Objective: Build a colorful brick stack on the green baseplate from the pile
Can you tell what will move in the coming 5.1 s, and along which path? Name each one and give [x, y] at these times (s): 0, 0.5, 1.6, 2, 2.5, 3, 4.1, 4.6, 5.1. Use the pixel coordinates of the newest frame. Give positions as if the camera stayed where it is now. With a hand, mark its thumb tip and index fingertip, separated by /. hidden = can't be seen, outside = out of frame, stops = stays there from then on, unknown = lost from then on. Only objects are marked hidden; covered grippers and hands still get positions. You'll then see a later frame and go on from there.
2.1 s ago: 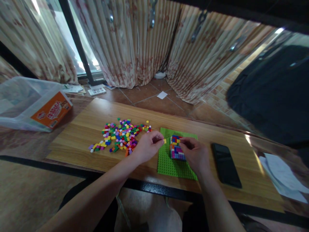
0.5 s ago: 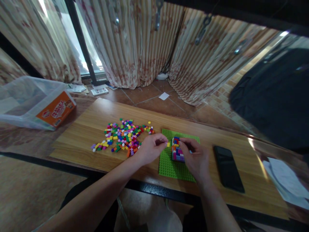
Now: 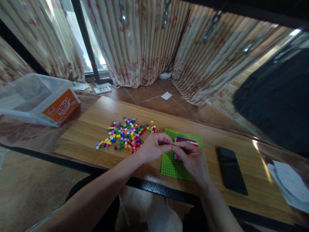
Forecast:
yellow brick: [172, 146] [189, 144] [179, 146] [179, 146] [179, 147] hidden [179, 146] stops
left hand: [175, 149]/[173, 147] [156, 136]/[160, 138] [154, 137]/[156, 139] [166, 149]/[172, 146] [172, 160]/[178, 147] [172, 162]/[178, 148] [137, 141]/[143, 141] [149, 132]/[151, 132] [152, 133]/[153, 133]
right hand: [173, 148]/[172, 145] [190, 145]/[187, 141] [182, 149]/[179, 149] [181, 149]/[179, 149] [182, 152]/[178, 150] [182, 155]/[177, 148] [159, 156]/[154, 153] [151, 153]/[146, 151] [160, 149]/[156, 146]

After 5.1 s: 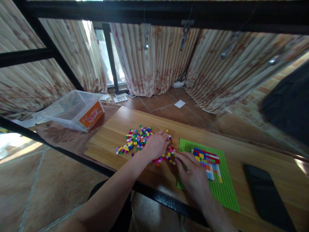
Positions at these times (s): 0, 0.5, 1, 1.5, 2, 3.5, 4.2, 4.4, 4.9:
lime green brick: hidden [187, 152] [210, 159] [204, 160] hidden hidden hidden hidden hidden
left hand: [167, 142]/[168, 142] [188, 153]/[187, 155] [183, 154]/[185, 154] [183, 155]/[184, 155] [180, 155]/[182, 156] [175, 149]/[178, 151] [168, 148]/[171, 150] [168, 148]/[171, 150] [168, 150]/[171, 153]
right hand: [177, 160]/[172, 155] [188, 154]/[186, 150] [214, 160]/[208, 156] [206, 160]/[203, 159] [206, 161]/[204, 159] [206, 157]/[199, 153] [206, 160]/[202, 159] [206, 160]/[202, 159] [206, 158]/[205, 157]

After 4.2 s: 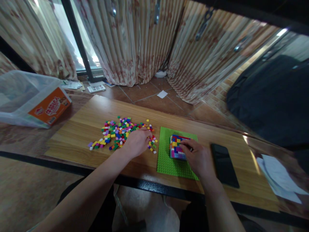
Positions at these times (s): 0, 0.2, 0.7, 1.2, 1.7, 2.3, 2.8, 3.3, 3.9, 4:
dark green brick: hidden hidden hidden hidden hidden hidden [162, 143] [164, 141] [182, 145] [180, 146]
left hand: [148, 138]/[152, 140] [148, 138]/[151, 140] [148, 140]/[151, 143] [151, 143]/[154, 144] [150, 143]/[150, 145] [151, 143]/[151, 145] [157, 144]/[162, 144] [161, 145]/[164, 142] [149, 142]/[155, 143] [149, 142]/[155, 143]
right hand: [181, 145]/[179, 145] [182, 145]/[179, 144] [182, 143]/[181, 142] [181, 143]/[181, 143] [186, 139]/[185, 139] [179, 140]/[177, 140] [165, 145]/[160, 143] [167, 144]/[162, 143] [183, 145]/[182, 145] [182, 146]/[181, 146]

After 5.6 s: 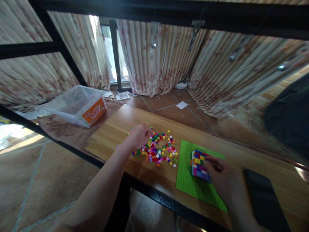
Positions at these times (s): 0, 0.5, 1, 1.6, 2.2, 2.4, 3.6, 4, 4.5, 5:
small yellow brick: hidden hidden hidden hidden hidden hidden [195, 160] [230, 166] [219, 166] [215, 168]
left hand: [149, 135]/[153, 136] [157, 135]/[162, 134] [159, 138]/[161, 138] [163, 140]/[163, 142] [164, 145]/[164, 148] [170, 151]/[171, 151] [193, 161]/[196, 161] [179, 146]/[183, 145] [180, 148]/[184, 149] [179, 149]/[184, 151]
right hand: [204, 161]/[204, 159] [206, 160]/[206, 159] [204, 159]/[203, 158] [204, 159]/[201, 158] [201, 159]/[199, 158] [200, 159]/[198, 158] [200, 162]/[198, 162] [231, 166]/[229, 163] [220, 167]/[220, 170] [217, 167]/[218, 171]

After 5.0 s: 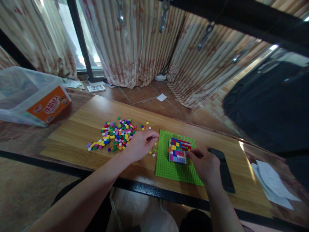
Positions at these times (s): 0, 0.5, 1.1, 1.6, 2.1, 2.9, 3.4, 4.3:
small yellow brick: hidden hidden hidden hidden hidden hidden [163, 142] [194, 152]
left hand: [156, 139]/[161, 141] [156, 140]/[160, 142] [137, 129]/[141, 129] [134, 133]/[141, 134] [113, 122]/[121, 121] [125, 138]/[127, 138] [163, 146]/[165, 146] [160, 149]/[164, 147]
right hand: [188, 151]/[189, 154] [188, 151]/[189, 154] [194, 149]/[193, 150] [186, 147]/[186, 147] [169, 148]/[169, 148] [157, 149]/[156, 149] [163, 143]/[158, 147] [193, 150]/[191, 156]

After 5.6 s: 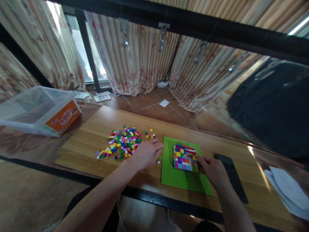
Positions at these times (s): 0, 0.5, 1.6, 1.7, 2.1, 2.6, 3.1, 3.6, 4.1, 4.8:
left hand: [160, 149]/[163, 150] [140, 135]/[144, 134] [153, 147]/[159, 142] [155, 147]/[161, 142] [163, 149]/[171, 143] [159, 147]/[165, 142] [154, 144]/[159, 143] [154, 144]/[159, 144] [154, 143]/[157, 144] [148, 138]/[152, 137]

